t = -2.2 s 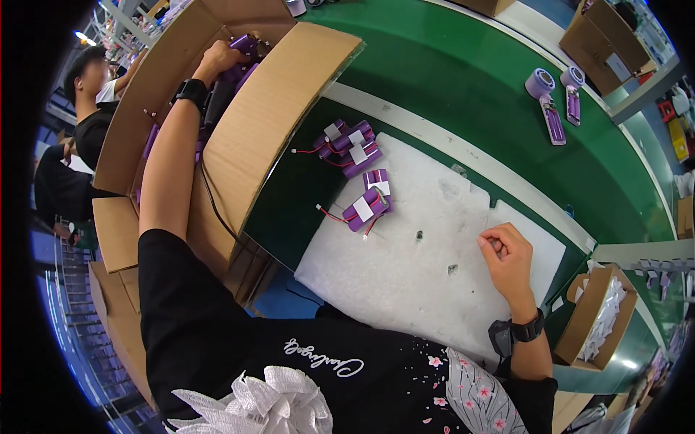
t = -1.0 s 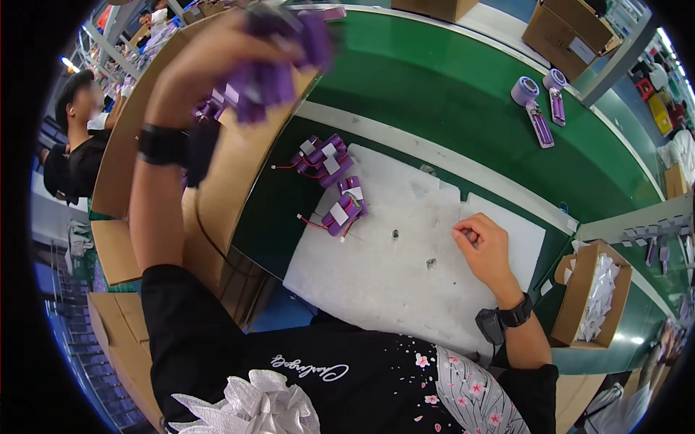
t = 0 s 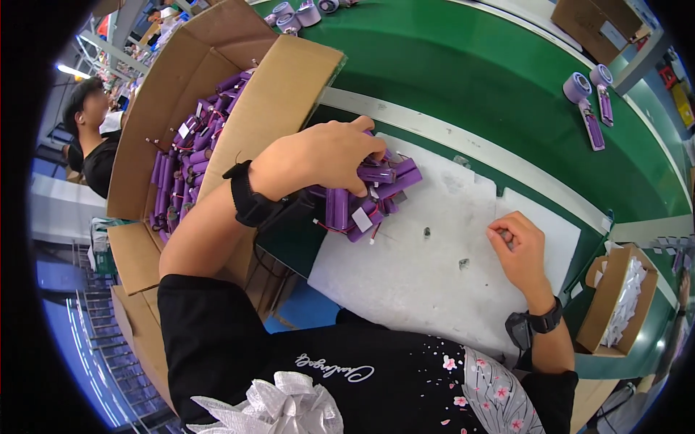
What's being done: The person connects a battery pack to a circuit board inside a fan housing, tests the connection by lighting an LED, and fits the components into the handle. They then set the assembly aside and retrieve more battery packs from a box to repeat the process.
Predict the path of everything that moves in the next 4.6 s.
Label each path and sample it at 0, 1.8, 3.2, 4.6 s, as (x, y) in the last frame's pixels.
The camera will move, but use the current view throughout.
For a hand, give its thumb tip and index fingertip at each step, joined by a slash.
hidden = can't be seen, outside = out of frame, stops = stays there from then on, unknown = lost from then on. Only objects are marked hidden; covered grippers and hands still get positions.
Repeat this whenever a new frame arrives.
bunch of purple battery packs: (367, 179) (351, 181) stops
left hand: (355, 193)/(367, 161) (269, 85)/(269, 66) (248, 96)/(251, 89) outside
right hand: (489, 232)/(492, 229) (488, 231)/(490, 229) (484, 231)/(485, 230) (475, 223)/(478, 220)

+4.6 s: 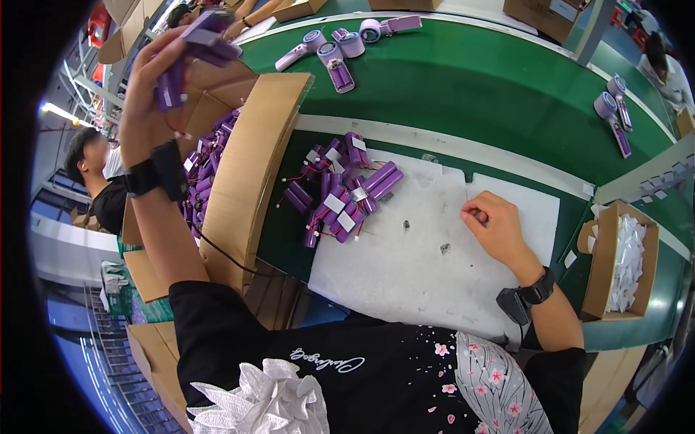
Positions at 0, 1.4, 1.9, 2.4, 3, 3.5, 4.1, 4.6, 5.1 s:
bunch of purple battery packs: (195, 54) (352, 160) stops
purple battery pack with wire: hidden (272, 282) (409, 245) (490, 238) (473, 187) (472, 178) (475, 165) (460, 148) (519, 220)
lilac handheld fan housing: (388, 27) (388, 27) (388, 27) (388, 27) (388, 27) (455, 45) (486, 72) (496, 207) (463, 261)
left hand: (179, 38)/(194, 28) (316, 273)/(310, 253) (426, 215)/(422, 200) (505, 193)/(504, 200) (480, 176)/(468, 158) (475, 159)/(477, 153) (485, 163)/(473, 145) (462, 146)/(459, 136) (497, 230)/(525, 204)
right hand: (465, 216)/(468, 213) (461, 207)/(463, 204) (460, 206)/(463, 202) (491, 195)/(488, 194) (483, 49)/(480, 24) (508, 65)/(501, 49) (522, 94)/(520, 90) (508, 227)/(515, 201) (530, 212)/(521, 194)

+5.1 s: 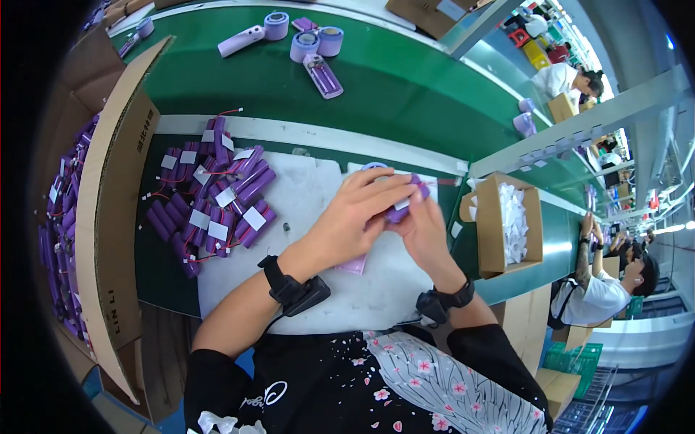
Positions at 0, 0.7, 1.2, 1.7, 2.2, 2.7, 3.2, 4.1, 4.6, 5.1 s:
purple battery pack with wire: (405, 200) (408, 213) (365, 234) (360, 229) (377, 237) (397, 218) (401, 225) (383, 232) (381, 231) (386, 226)
lilac handheld fan housing: (358, 252) (358, 252) (370, 196) (371, 192) (374, 200) (379, 194) stops
small green circuit board: (362, 200) (352, 216) (340, 216) (336, 217) (351, 224) (345, 208) (346, 208) (349, 216) (346, 219) (344, 204)
left hand: (385, 214)/(412, 183) (357, 234)/(356, 213) (337, 227)/(345, 213) (326, 222)/(344, 212) (334, 223)/(355, 223) (344, 223)/(352, 211) (351, 224)/(351, 212) (351, 223)/(353, 221) (345, 226)/(351, 222) (343, 224)/(352, 198)
right hand: (414, 190)/(400, 175) (385, 209)/(400, 199) (360, 224)/(363, 218) (353, 225)/(356, 205) (367, 231)/(365, 211) (381, 211)/(384, 196) (373, 219)/(384, 216) (358, 232)/(363, 224) (359, 233)/(359, 224) (360, 228)/(360, 218)

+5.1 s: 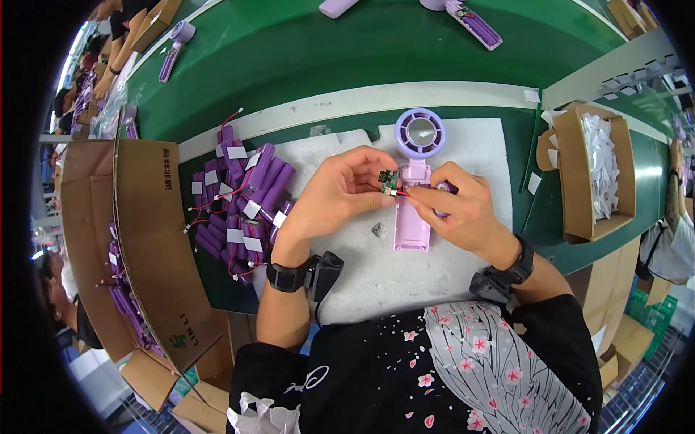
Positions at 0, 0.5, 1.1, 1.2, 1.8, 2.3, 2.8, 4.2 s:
small green circuit board: (389, 181) (398, 181) (420, 184) (418, 183) (416, 179) (416, 177) (417, 184) (418, 186)
left hand: (392, 205)/(397, 172) (389, 203)/(399, 170) (401, 196)/(415, 171) (398, 194)/(411, 172) (391, 189)/(401, 176) (404, 195)/(408, 164) (403, 196)/(412, 166) (399, 190)/(422, 176)
right hand: (415, 202)/(411, 194) (411, 204)/(411, 197) (422, 197)/(425, 172) (420, 195)/(423, 169) (412, 190)/(418, 166) (418, 182)/(424, 166) (425, 188)/(431, 176) (439, 217)/(431, 181)

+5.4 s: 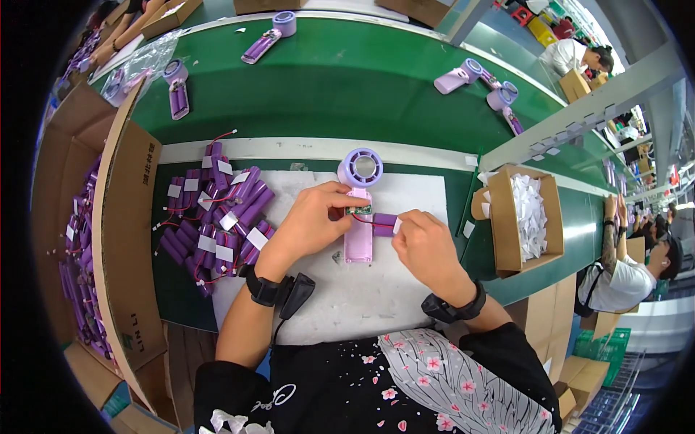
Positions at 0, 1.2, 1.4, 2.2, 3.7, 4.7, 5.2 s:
purple battery pack with wire: (388, 225) (392, 222) (395, 223) (394, 225) (370, 246) (372, 239) (369, 237)
left hand: (345, 218)/(364, 201) (354, 217)/(374, 200) (353, 219)/(373, 201) (351, 219)/(368, 199) (359, 218)/(375, 200) (365, 222)/(375, 200) (365, 238)/(373, 198)
right hand: (398, 236)/(403, 231) (402, 234)/(407, 231) (412, 234)/(414, 229) (392, 235)/(388, 205) (374, 273)/(373, 232) (378, 265)/(390, 239) (372, 261)/(376, 217)

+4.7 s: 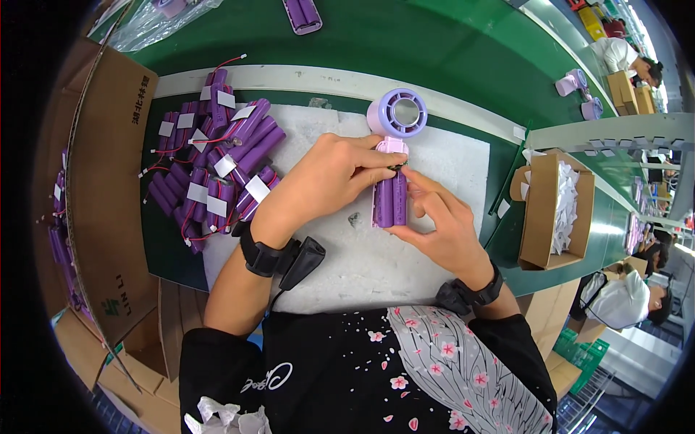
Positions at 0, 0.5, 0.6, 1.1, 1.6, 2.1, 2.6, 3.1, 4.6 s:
purple battery pack with wire: (391, 200) (393, 195) (396, 193) (414, 186) (516, 70) stops
lilac handheld fan housing: (393, 157) (398, 154) (401, 154) (419, 148) (521, 61) stops
purple battery pack with wire: (214, 87) (214, 87) (214, 87) (214, 87) (214, 87) (237, 86) (127, 91) (428, 212) (415, 209)
lilac handheld fan housing: (176, 5) (176, 5) (176, 5) (176, 5) (176, 5) (176, 5) (176, 5) (176, 5) (358, 199)
left hand: (386, 179)/(402, 155) (382, 196)/(398, 151) (386, 196)/(405, 152) (400, 188)/(418, 153) (411, 168)/(413, 155) (419, 168)/(405, 168) (421, 144)/(420, 139) (404, 142)/(405, 130) (302, 146)/(374, 121)
right hand: (392, 228)/(411, 202) (385, 223)/(399, 174) (388, 222)/(398, 169) (394, 223)/(405, 173) (436, 89)/(444, 53) (288, 55)/(280, 43) outside (450, 152)/(440, 160) (393, 176)/(389, 141)

